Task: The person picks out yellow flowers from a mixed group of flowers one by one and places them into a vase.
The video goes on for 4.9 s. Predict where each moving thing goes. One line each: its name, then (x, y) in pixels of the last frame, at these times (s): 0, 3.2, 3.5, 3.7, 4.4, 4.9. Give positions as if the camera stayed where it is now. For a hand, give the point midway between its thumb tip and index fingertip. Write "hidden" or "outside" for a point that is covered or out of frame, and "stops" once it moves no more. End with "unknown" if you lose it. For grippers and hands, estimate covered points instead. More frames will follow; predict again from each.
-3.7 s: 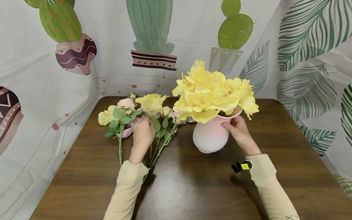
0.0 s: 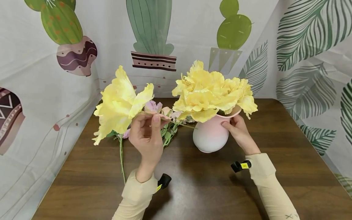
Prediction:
yellow artificial flower: (120, 106) (207, 103) (208, 105) stops
left hand: (154, 116) (204, 111) (202, 113) (193, 114) (143, 112) (114, 117)

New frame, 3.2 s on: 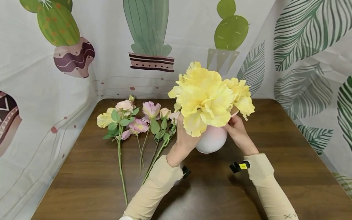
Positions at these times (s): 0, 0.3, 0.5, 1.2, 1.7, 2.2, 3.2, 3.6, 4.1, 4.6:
yellow artificial flower with long leaf: (106, 119) (106, 119) (106, 119) (106, 119) (106, 119) (106, 119) (106, 117) (107, 117) (107, 110) (104, 97)
left hand: (202, 111) (200, 114) (191, 115) (141, 113) (112, 118) (104, 136) (111, 129) (111, 127) (109, 124) (104, 112)

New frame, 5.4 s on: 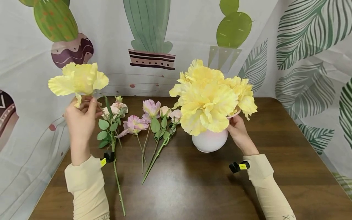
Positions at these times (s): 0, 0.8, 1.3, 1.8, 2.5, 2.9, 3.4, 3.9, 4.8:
yellow artificial flower with long leaf: (79, 81) (100, 83) (109, 86) (101, 89) (93, 89) (93, 90) (90, 94) (100, 98) (110, 109)
left hand: (93, 98) (106, 101) (117, 107) (117, 106) (124, 108) (128, 110) (131, 111) (139, 113) (146, 110)

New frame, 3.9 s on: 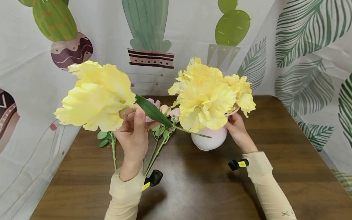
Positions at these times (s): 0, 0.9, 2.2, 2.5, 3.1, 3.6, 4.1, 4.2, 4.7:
yellow artificial flower with long leaf: (98, 97) (107, 107) (144, 89) (167, 93) (191, 82) (194, 78) (194, 85) (195, 86) (196, 100)
left hand: (138, 111) (144, 108) (177, 99) (184, 103) (197, 96) (199, 95) (200, 100) (200, 103) (199, 104)

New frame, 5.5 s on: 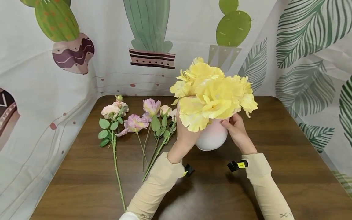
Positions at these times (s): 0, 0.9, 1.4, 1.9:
yellow artificial flower with long leaf: (208, 105) (220, 107) (221, 109) (223, 109)
left hand: (200, 103) (209, 113) stops

